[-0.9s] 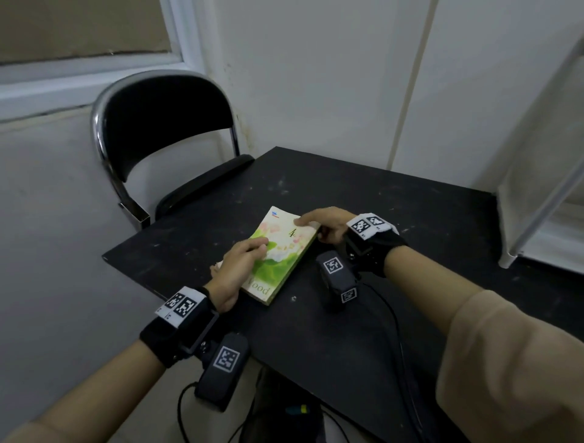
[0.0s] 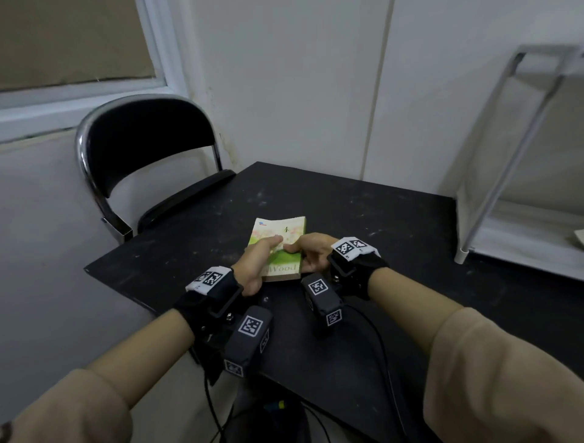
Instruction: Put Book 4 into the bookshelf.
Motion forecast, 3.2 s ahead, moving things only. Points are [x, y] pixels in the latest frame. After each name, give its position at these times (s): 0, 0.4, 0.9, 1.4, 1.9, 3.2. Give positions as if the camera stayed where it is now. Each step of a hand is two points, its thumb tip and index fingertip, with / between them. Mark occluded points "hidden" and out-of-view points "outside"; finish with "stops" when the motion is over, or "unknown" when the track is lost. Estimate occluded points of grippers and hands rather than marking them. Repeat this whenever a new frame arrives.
green and cream GreenWood book 4: [277, 247] [295, 229] [323, 227] [345, 235] [347, 227] [268, 141]
left hand: [284, 239]/[292, 245] [275, 213]/[280, 213] [281, 214]/[291, 209] [289, 240]/[301, 233] [261, 253]/[272, 243] [168, 195]/[183, 185]
right hand: [285, 253]/[280, 252] [305, 235]/[306, 222] [336, 236]/[339, 215] [354, 242]/[360, 227] [346, 234]/[359, 226] [269, 160]/[282, 178]

